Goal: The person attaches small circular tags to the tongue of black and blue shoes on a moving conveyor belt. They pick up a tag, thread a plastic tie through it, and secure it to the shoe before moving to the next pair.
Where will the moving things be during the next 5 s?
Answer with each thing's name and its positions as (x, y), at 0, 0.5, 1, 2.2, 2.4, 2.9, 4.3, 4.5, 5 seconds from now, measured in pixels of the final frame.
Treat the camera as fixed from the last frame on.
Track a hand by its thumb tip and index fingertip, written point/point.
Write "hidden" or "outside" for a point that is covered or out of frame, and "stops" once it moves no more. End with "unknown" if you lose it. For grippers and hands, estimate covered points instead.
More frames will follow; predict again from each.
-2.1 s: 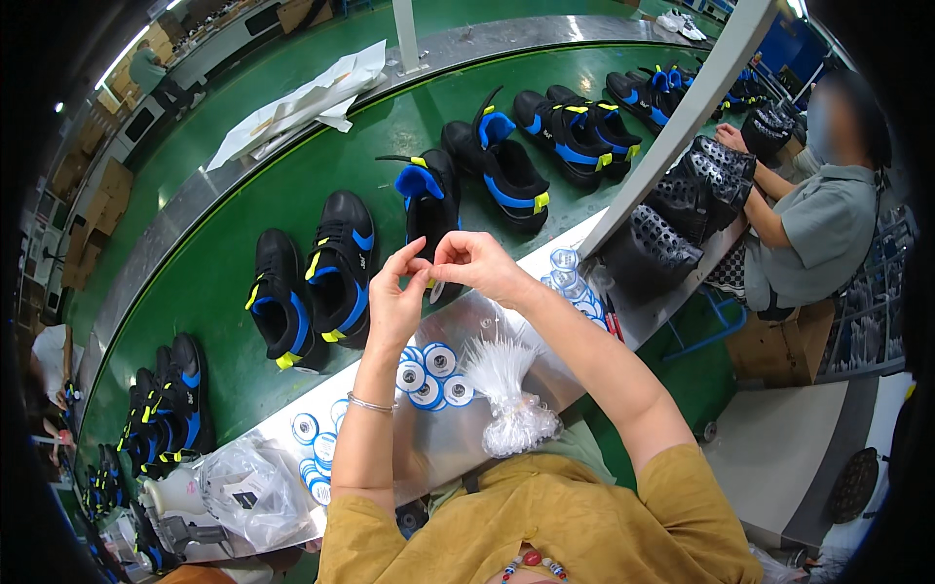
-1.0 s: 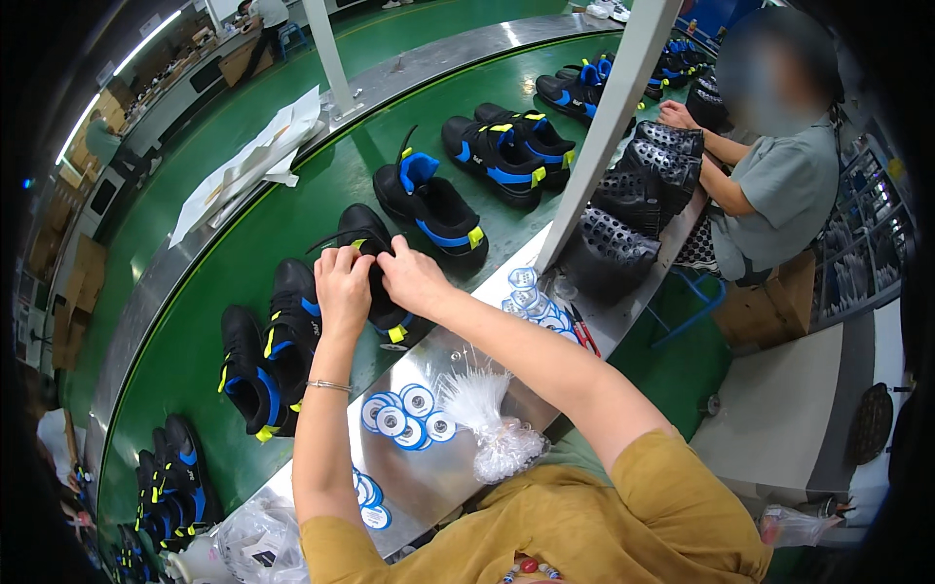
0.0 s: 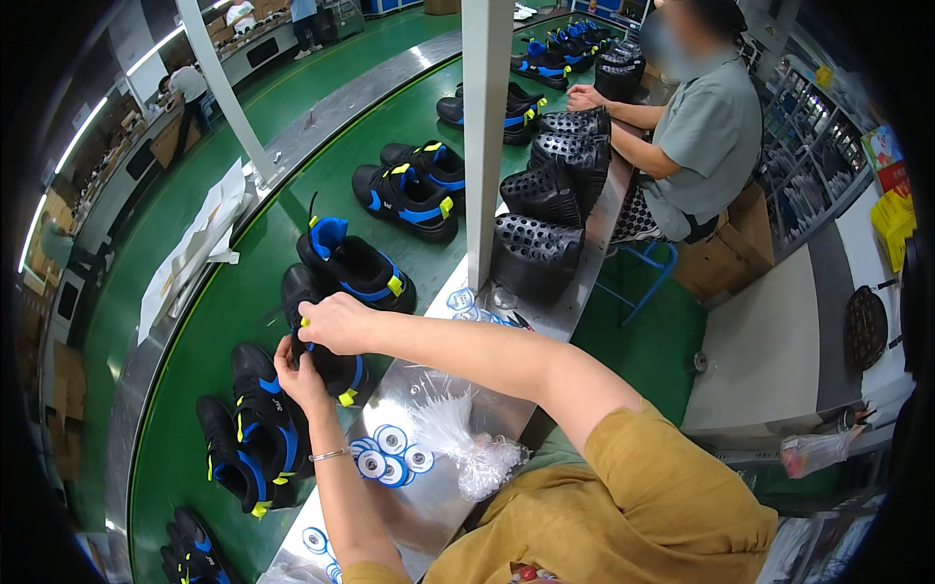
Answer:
black and blue shoe: (321, 333) (312, 329) (300, 343) (279, 380) (272, 380) (242, 410) stops
black and blue shoe: (355, 269) (355, 269) (355, 269) (327, 292) (326, 296) (337, 304) (331, 325) (326, 325) (314, 337)
left hand: (308, 353)/(292, 335) (330, 345)/(305, 319) (347, 356)/(314, 322) (294, 373)/(278, 366) (278, 373)/(259, 370) (316, 303)/(299, 283) (318, 339)/(310, 330) (317, 336)/(306, 317) (306, 360)/(298, 344)
right hand: (319, 339)/(311, 335) (347, 348)/(337, 339) (345, 305)/(333, 295) (365, 320)/(362, 309) (357, 331)/(358, 323) (349, 277)/(333, 252) (334, 318)/(320, 308) (340, 334)/(323, 323) (343, 292)/(346, 282)

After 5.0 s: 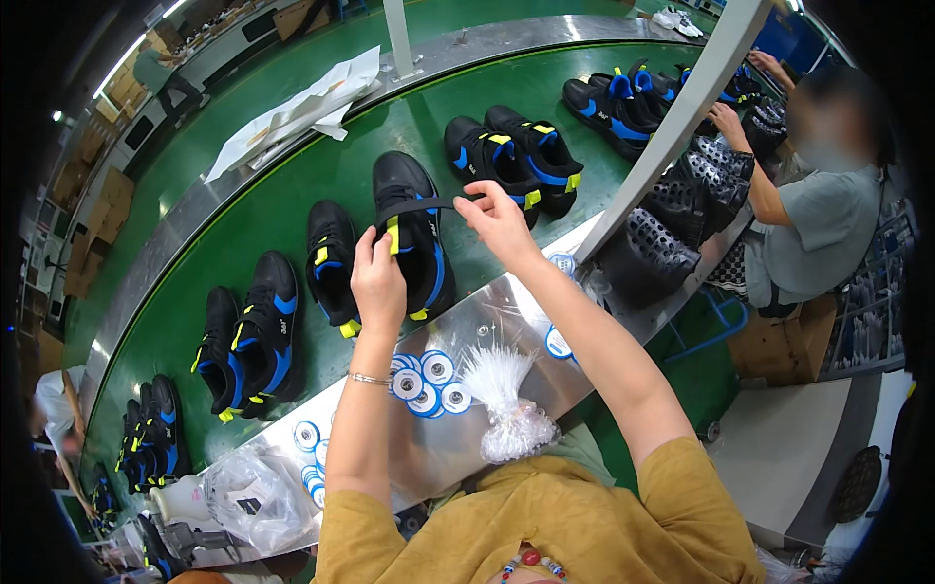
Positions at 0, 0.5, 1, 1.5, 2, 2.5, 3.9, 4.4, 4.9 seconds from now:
black and blue shoe: (412, 234) (387, 243) (383, 246) (361, 278) stops
round blue and white tag: hidden hidden hidden hidden hidden (408, 382) (406, 371) (432, 340) (460, 333)
thin clear plastic tie: hidden hidden hidden hidden (499, 323) (521, 270) (451, 353) (459, 338) (463, 315)
left hand: (385, 255)/(386, 236) (359, 284)/(355, 268) (347, 279)/(345, 262) (414, 323)/(410, 308) (522, 405)/(518, 380) (502, 409)/(503, 391) (408, 369)/(396, 361) (431, 338)/(423, 333) (451, 317)/(450, 317)
right hand: (457, 205)/(462, 197) (421, 255)/(414, 252) (429, 274)/(421, 269) (505, 330)/(513, 330) (501, 311)/(500, 311) (522, 274)/(520, 274) (463, 362)/(467, 362) (464, 344)/(474, 350) (471, 320)/(471, 318)

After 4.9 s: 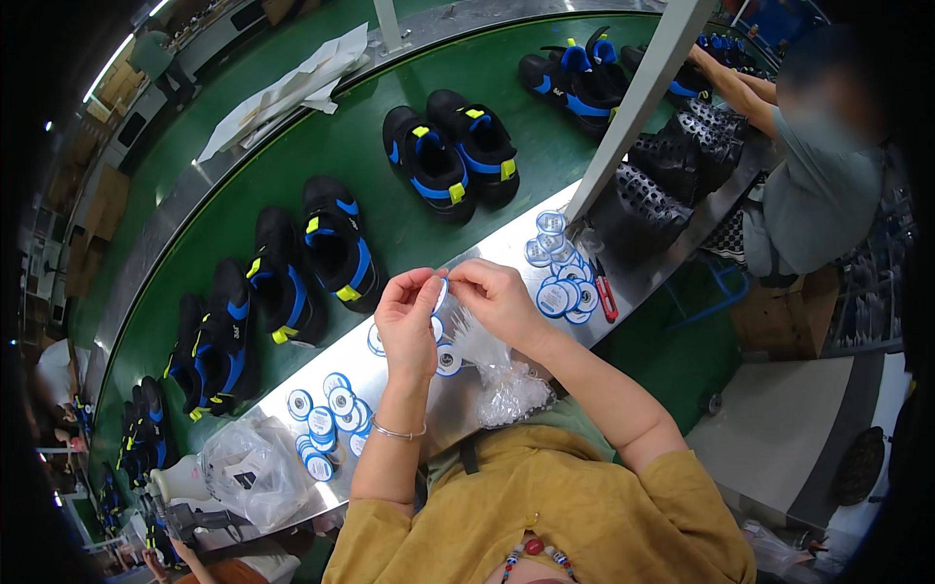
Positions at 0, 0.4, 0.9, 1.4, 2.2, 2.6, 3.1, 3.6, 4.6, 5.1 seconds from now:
round blue and white tag: (440, 293) (444, 267) (449, 240) (453, 217) (452, 218) (447, 216) (444, 218) (439, 222) (427, 245) (427, 245)
thin clear plastic tie: (444, 276) (458, 249) (469, 198) (445, 202) (442, 194) (435, 195) (425, 201) (423, 204) hidden hidden
thin clear plastic tie: hidden hidden hidden hidden hidden hidden hidden hidden (505, 266) (495, 229)
left hand: (431, 278)/(430, 278) (452, 244)/(450, 243) (440, 202)/(443, 202) (425, 204)/(427, 205) (441, 199)/(443, 201) (426, 206)/(427, 193) (424, 212)/(416, 184) (422, 213)/(414, 185) (446, 306)/(442, 288) (529, 350)/(531, 324)
right hand: (452, 280)/(452, 279) (467, 251)/(467, 247) (490, 200)/(489, 200) (463, 198)/(461, 192) (446, 190)/(447, 192) (440, 192)/(440, 197) (434, 193)/(429, 199) (430, 199)/(430, 205) (508, 262)/(514, 266) (510, 223)/(497, 230)

